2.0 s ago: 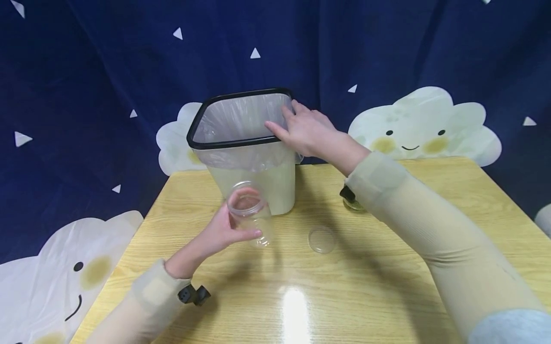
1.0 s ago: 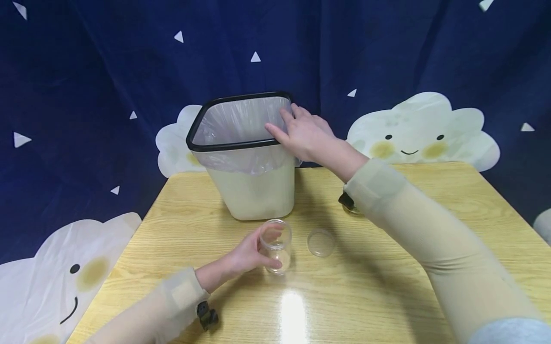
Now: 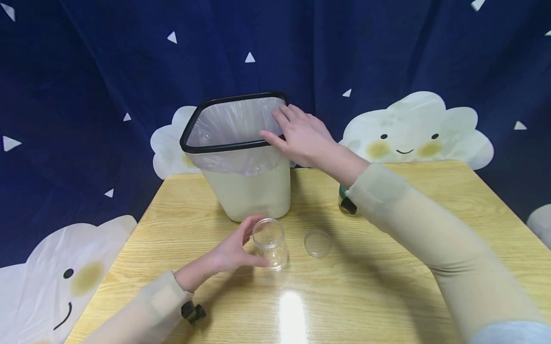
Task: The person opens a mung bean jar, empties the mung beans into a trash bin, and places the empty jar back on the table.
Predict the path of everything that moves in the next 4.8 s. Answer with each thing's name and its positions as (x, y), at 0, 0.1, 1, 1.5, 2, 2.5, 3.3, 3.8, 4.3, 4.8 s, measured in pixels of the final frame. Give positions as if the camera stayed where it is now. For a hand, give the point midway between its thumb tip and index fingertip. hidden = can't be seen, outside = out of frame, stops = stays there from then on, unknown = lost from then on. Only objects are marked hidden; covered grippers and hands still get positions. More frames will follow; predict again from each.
mung bean jar with green lid: (346, 199) (346, 199) (346, 199) (346, 199) (346, 199) (346, 199) (355, 195) (355, 195) (356, 197) (365, 188)
green jar lid: (343, 191) (343, 191) (343, 191) (343, 191) (343, 191) (343, 191) (356, 189) (356, 189) (356, 192) (365, 183)
left hand: (269, 239) (268, 236) (286, 217) (309, 213) (321, 208) (329, 204) (331, 194) (332, 194) (339, 189) (347, 175)
right hand: (270, 123) (272, 123) (327, 157) (351, 182) (365, 184) (369, 192) (359, 197) (357, 197) (361, 198) (375, 189)

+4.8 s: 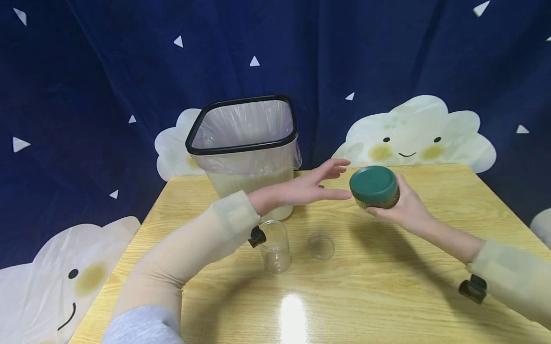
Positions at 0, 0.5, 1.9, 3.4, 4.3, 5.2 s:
mung bean jar with green lid: (375, 189) (380, 173) (365, 173) stops
green jar lid: (373, 184) (376, 167) (355, 171) stops
left hand: (351, 177) (356, 163) (357, 168) (355, 170) stops
right hand: (378, 192) (382, 177) (365, 182) (362, 184) stops

